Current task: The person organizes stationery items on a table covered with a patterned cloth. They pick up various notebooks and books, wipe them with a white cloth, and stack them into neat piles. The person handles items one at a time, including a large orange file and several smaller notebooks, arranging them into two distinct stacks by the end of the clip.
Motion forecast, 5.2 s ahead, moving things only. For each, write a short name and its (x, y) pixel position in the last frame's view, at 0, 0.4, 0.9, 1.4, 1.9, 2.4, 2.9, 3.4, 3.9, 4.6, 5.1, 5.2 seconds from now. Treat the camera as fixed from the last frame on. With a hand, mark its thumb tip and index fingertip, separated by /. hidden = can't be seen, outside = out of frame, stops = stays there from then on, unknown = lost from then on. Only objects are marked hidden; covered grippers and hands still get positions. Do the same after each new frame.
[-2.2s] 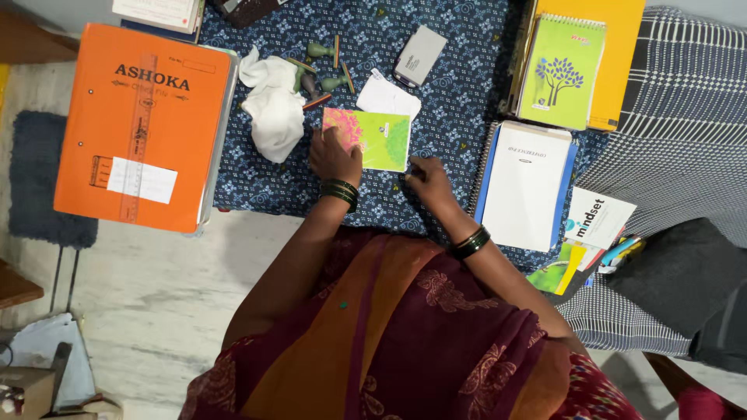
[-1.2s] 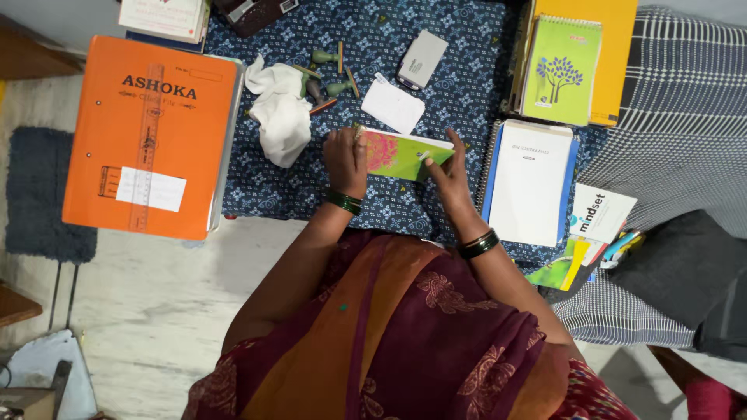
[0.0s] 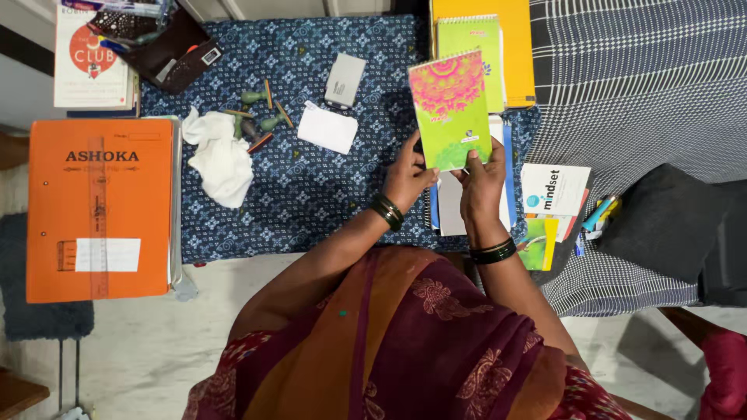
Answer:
green and pink spiral notepad: (451, 111) (468, 99) (467, 85) (463, 74) (460, 71) stops
folded white paper: (327, 128) (327, 128) (327, 128) (327, 128) (327, 128) (327, 128) (327, 128) (316, 129) (320, 128) (314, 140) (328, 136) (329, 137)
left hand: (434, 171)/(416, 130) (443, 147)/(433, 116) (439, 129)/(432, 104) (440, 122)/(431, 98) (432, 117)/(424, 101) (385, 140)/(385, 133) (353, 157)/(345, 137) (355, 148)/(331, 123) (352, 149)/(336, 124) (348, 142)/(315, 118) (339, 141)/(314, 106) (342, 141)/(321, 107)
right hand: (473, 150)/(480, 136) (484, 137)/(488, 121) (486, 130)/(503, 116) (485, 122)/(499, 111) (480, 123)/(494, 111) (467, 143)/(482, 138) (376, 209)/(375, 178) (382, 207)/(381, 173) (386, 203)/(387, 168) (385, 201)/(392, 167) stops

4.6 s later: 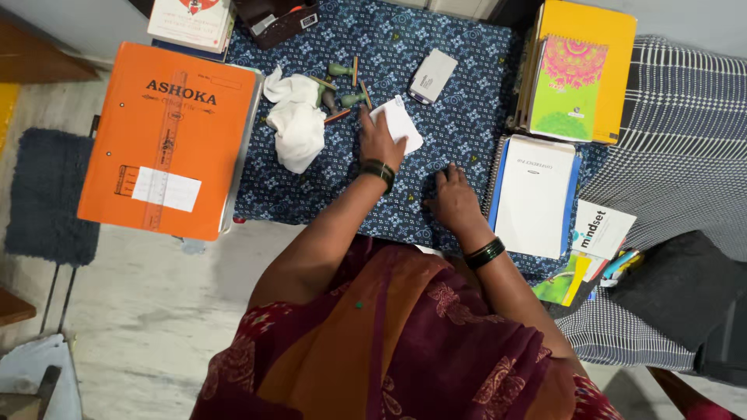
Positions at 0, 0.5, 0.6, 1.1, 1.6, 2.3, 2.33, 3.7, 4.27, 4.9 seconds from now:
folded white paper: (397, 126) (400, 126) (402, 127) (399, 162) (388, 181) (377, 175) (376, 175) (357, 189) (349, 180) (347, 195)
left hand: (405, 138)/(381, 107) (392, 136)/(378, 95) (395, 136)/(385, 98) (389, 173)/(384, 136) (385, 188)/(383, 150) (373, 177)/(369, 146) (372, 178)/(368, 146) (366, 165)/(361, 159) (353, 161)/(350, 165) (294, 165)/(287, 169)
right hand: (426, 204)/(441, 172) (427, 203)/(443, 169) (427, 203)/(444, 171) (436, 165)/(442, 151) (413, 155)/(415, 158) (397, 175)/(395, 160) (396, 176)/(396, 160) (383, 190)/(376, 178) (356, 200)/(357, 185) (365, 191)/(360, 167)

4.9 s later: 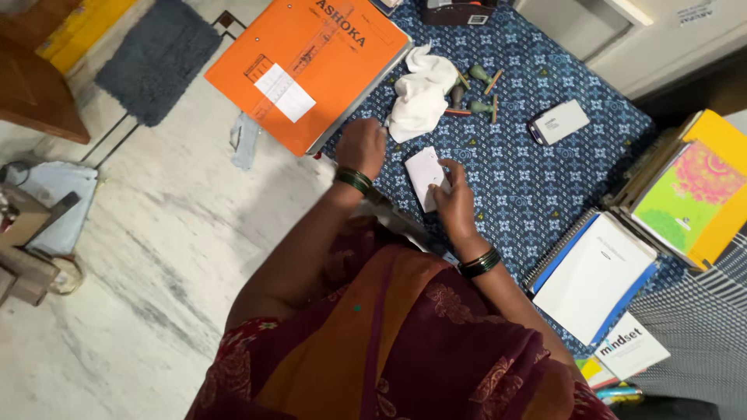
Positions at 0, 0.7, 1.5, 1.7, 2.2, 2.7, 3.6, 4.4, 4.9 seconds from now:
folded white paper: (426, 178) (410, 177) (381, 121) (365, 97) hidden hidden hidden hidden hidden
orange Ashoka office file: (309, 61) (310, 61) (300, 44) (298, 50) (297, 51) (308, 60) (284, 60) stops
white cloth: (421, 94) (421, 94) (421, 94) (421, 94) (421, 94) (421, 94) (408, 66) (434, 159) (460, 154)
left hand: (384, 130)/(376, 130) (338, 113)/(336, 102) (331, 97)/(334, 84) (332, 98)/(335, 85) (334, 107)/(338, 91) (339, 119)/(340, 90) (366, 107)/(366, 81) (434, 134)/(439, 138) (436, 181)/(442, 155)
right hand: (433, 185)/(442, 162) (419, 187)/(415, 177) (388, 134)/(384, 120) (373, 112)/(368, 94) (351, 85)/(364, 72) (375, 107)/(383, 86) (379, 107)/(376, 79) (472, 137)/(478, 130) (451, 169)/(490, 142)

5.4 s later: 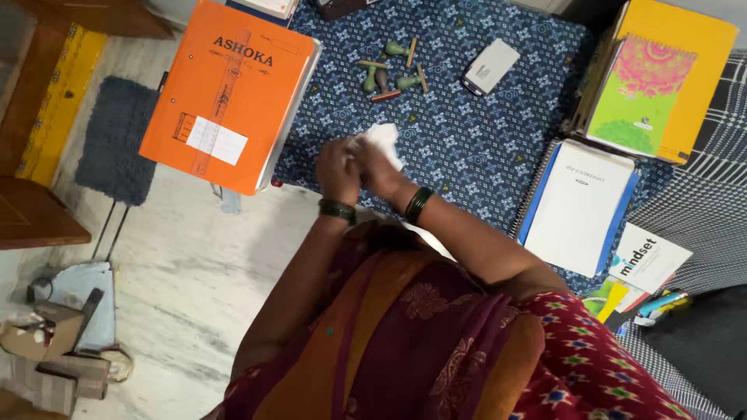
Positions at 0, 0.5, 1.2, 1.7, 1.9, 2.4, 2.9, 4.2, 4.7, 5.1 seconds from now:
white cloth: (378, 145) (380, 158) (455, 192) (545, 203) (545, 196) (547, 192) (520, 179) stops
white booklet: (579, 208) (579, 208) (579, 208) (579, 208) (579, 208) (579, 208) (585, 193) stops
left hand: (351, 159)/(348, 141) (359, 145)/(362, 137) (451, 165)/(456, 151) (509, 173)/(513, 168) (515, 183)/(514, 178) (536, 194)/(535, 178) (543, 203)/(539, 179) (551, 145)/(545, 120) (573, 121)/(568, 98) (572, 117)/(575, 96)
right hand: (352, 154)/(344, 151) (377, 173)/(372, 149) (443, 196)/(442, 191) (493, 202)/(490, 188) (479, 215)/(486, 200) (557, 198)/(560, 194) (586, 220)/(621, 217) (629, 145)/(665, 131) (625, 131)/(659, 121) (627, 130)/(652, 123)

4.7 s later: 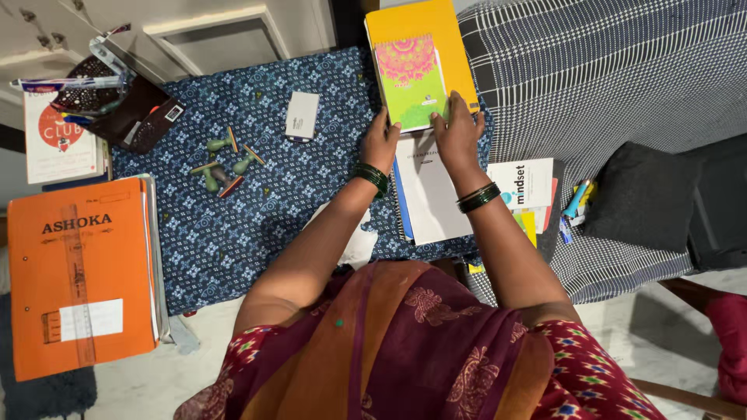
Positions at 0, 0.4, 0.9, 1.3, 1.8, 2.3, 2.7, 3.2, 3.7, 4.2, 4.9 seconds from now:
green and pink spiral notepad: (412, 82) (410, 83) (411, 91) (413, 114) (432, 158) (436, 186) (437, 190) (437, 191) (433, 192) (410, 196) (402, 201)
white booklet: (435, 188) (435, 188) (435, 188) (435, 188) (435, 188) (435, 188) (435, 188) (449, 199) (440, 195) (414, 199) (403, 194)
left hand: (398, 125)/(384, 108) (394, 124)/(387, 105) (394, 130)/(390, 114) (397, 145)/(389, 128) (415, 187)/(405, 168) (421, 215)/(412, 197) (424, 223)/(408, 195) (422, 217)/(402, 190) (420, 218)/(406, 195) (405, 206)/(393, 199) (391, 210)/(384, 192)
right hand: (436, 116)/(455, 94) (435, 116)/(449, 100) (427, 130)/(445, 110) (438, 141)/(448, 126) (457, 184)/(461, 162) (460, 211)/(462, 188) (457, 210)/(467, 189) (459, 199)/(474, 186) (449, 198)/(467, 192) (432, 205)/(446, 195) (419, 204)/(432, 178)

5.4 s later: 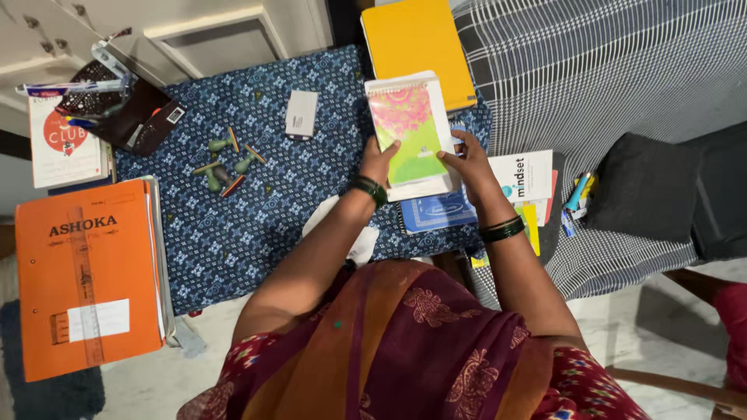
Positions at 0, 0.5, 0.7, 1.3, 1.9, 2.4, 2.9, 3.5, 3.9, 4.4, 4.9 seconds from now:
green and pink spiral notepad: (407, 134) (411, 98) (410, 93) (407, 63) (403, 65) (366, 115) (323, 171) (325, 176) stops
white booklet: (411, 138) (419, 101) (419, 95) (419, 69) (411, 72) (375, 120) (330, 174) stops
left hand: (399, 142)/(393, 136) (400, 108)/(375, 109) (404, 143)/(393, 141) (399, 123)/(382, 103) (380, 108)/(382, 111) (345, 159)/(347, 154) (309, 210)/(313, 207) (345, 184)/(335, 165) (408, 197)/(402, 178) (396, 198)/(387, 181) (397, 190)/(394, 177)
right hand: (440, 155)/(449, 134) (451, 128)/(468, 113) (450, 126)/(465, 113) (461, 118)/(470, 107) (449, 122)/(451, 107) (415, 174)/(417, 156) (372, 219)/(370, 204) (426, 188)/(421, 183) (476, 185)/(485, 174) (466, 196)/(466, 184) (473, 180)/(474, 178)

